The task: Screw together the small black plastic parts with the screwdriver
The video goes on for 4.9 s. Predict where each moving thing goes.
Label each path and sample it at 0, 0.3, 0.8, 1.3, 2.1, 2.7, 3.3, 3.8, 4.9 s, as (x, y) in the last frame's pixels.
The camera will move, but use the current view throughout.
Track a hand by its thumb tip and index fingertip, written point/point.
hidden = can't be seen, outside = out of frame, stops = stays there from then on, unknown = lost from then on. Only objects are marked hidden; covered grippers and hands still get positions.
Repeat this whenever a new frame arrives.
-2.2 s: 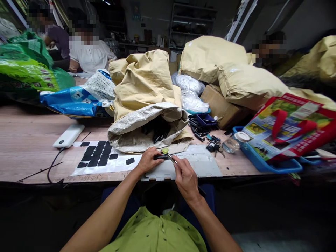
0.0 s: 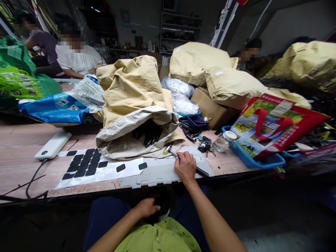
small hammer with yellow head and black grip: (185, 161) (185, 161) (185, 161) (186, 161) (173, 172) (177, 172) (186, 162) stops
small black plastic part: hidden hidden hidden (153, 160) (151, 161) (151, 160) (152, 161) (165, 187) hidden
right hand: (178, 158)/(177, 153) (178, 157)/(177, 153) (178, 157)/(177, 153) (178, 157)/(177, 153) (165, 165)/(162, 159) (170, 165)/(167, 159) (179, 157)/(178, 153) stops

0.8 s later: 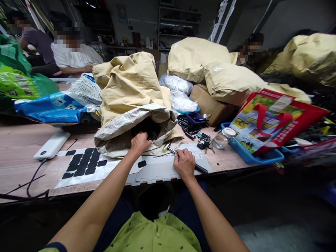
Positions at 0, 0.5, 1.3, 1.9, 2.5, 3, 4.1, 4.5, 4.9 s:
small hammer with yellow head and black grip: (184, 159) (185, 159) (172, 170) (177, 170) (186, 159) stops
small black plastic part: hidden (152, 158) (150, 159) (151, 159) (152, 159) (164, 184) hidden hidden hidden
left hand: (149, 140)/(148, 139) (152, 161)/(153, 158) (153, 161)/(153, 160) (152, 161)/(155, 156) (150, 164)/(154, 157) (163, 186)/(165, 183) (145, 142)/(143, 141) (152, 158)/(150, 156) (152, 161)/(152, 158)
right hand: (177, 155)/(176, 151) (177, 155)/(176, 151) (164, 163)/(161, 157) (169, 163)/(166, 157) (178, 154)/(177, 150) stops

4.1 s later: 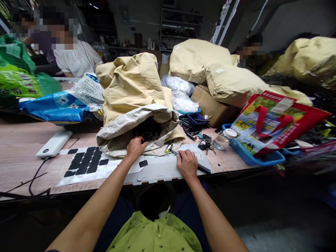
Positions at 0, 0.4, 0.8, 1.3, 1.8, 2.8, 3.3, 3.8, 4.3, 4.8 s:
small hammer with yellow head and black grip: (187, 160) (187, 159) (187, 160) (172, 170) (177, 172) (187, 161) stops
small black plastic part: hidden (154, 157) (153, 159) (151, 159) (151, 160) (153, 161) (164, 204) (162, 201) hidden hidden
left hand: (147, 142)/(144, 141) (153, 158)/(152, 156) (154, 161)/(153, 158) (154, 162)/(153, 159) (153, 162)/(153, 158) (154, 163)/(153, 160) (163, 206)/(163, 201) (165, 209)/(166, 204) (148, 138)/(145, 137) (154, 160)/(153, 157)
right hand: (179, 155)/(179, 152) (179, 155)/(178, 152) (179, 154)/(178, 151) (165, 165)/(162, 157) (169, 164)/(166, 158) (178, 156)/(178, 152) stops

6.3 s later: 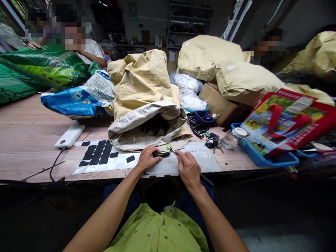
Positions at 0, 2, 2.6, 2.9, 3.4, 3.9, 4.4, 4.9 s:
small hammer with yellow head and black grip: (187, 165) (192, 155) (192, 154) (192, 155) (193, 157) (181, 165) (185, 165) (190, 155)
small black plastic part: hidden hidden hidden (161, 148) (160, 155) stops
left hand: (160, 157)/(159, 154) (166, 197)/(167, 193) (158, 134)/(156, 132) (162, 150)/(161, 147) (161, 158)/(160, 154) stops
right hand: (180, 156)/(176, 151) (183, 150)/(183, 148) (183, 150)/(183, 148) (183, 150)/(183, 148) (184, 150)/(182, 147) (173, 158)/(168, 153) (176, 157)/(171, 152) (182, 150)/(180, 147)

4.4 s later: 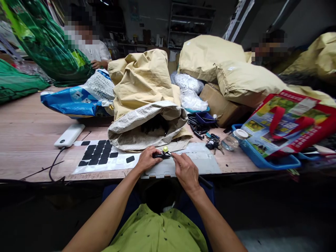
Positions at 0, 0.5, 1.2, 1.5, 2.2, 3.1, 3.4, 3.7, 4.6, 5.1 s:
small hammer with yellow head and black grip: (185, 167) (191, 156) (191, 156) (191, 156) (191, 154) (191, 156) (186, 161) (181, 168) (193, 158) (193, 158)
small black plastic part: (161, 155) (161, 156) (167, 164) (162, 194) hidden hidden hidden hidden hidden hidden
left hand: (161, 159)/(161, 154) (159, 160)/(161, 154) (166, 168)/(167, 164) (164, 199)/(165, 195) (151, 130)/(148, 129) (160, 157)/(161, 154) stops
right hand: (177, 158)/(172, 153) (183, 151)/(180, 148) (182, 151)/(181, 148) (182, 151)/(181, 148) (182, 150)/(181, 148) (183, 150)/(180, 147) (179, 154)/(175, 149) (173, 160)/(168, 154) (185, 153)/(183, 149) (184, 153)/(183, 149)

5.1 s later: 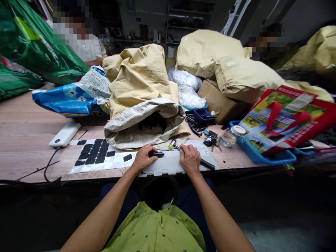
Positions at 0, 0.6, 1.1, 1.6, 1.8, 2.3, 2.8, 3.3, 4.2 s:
small hammer with yellow head and black grip: (191, 155) (190, 155) (191, 155) (190, 155) (191, 155) (191, 155) (181, 163) (183, 164) (191, 155)
small black plastic part: (156, 154) (164, 197) hidden hidden hidden hidden hidden hidden hidden
small black plastic part: hidden hidden hidden hidden (158, 139) (158, 153) stops
left hand: (156, 157)/(157, 153) (165, 202)/(166, 197) (174, 151)/(172, 152) (164, 128)/(161, 128) (163, 140)/(161, 139) (160, 154)/(159, 152) (157, 155)/(159, 152) stops
right hand: (181, 150)/(180, 146) (181, 150)/(180, 147) (181, 150)/(181, 146) (181, 150)/(181, 147) (181, 150)/(181, 147) (182, 150)/(181, 146) (173, 156)/(169, 150) (175, 157)/(170, 150) (183, 150)/(181, 146)

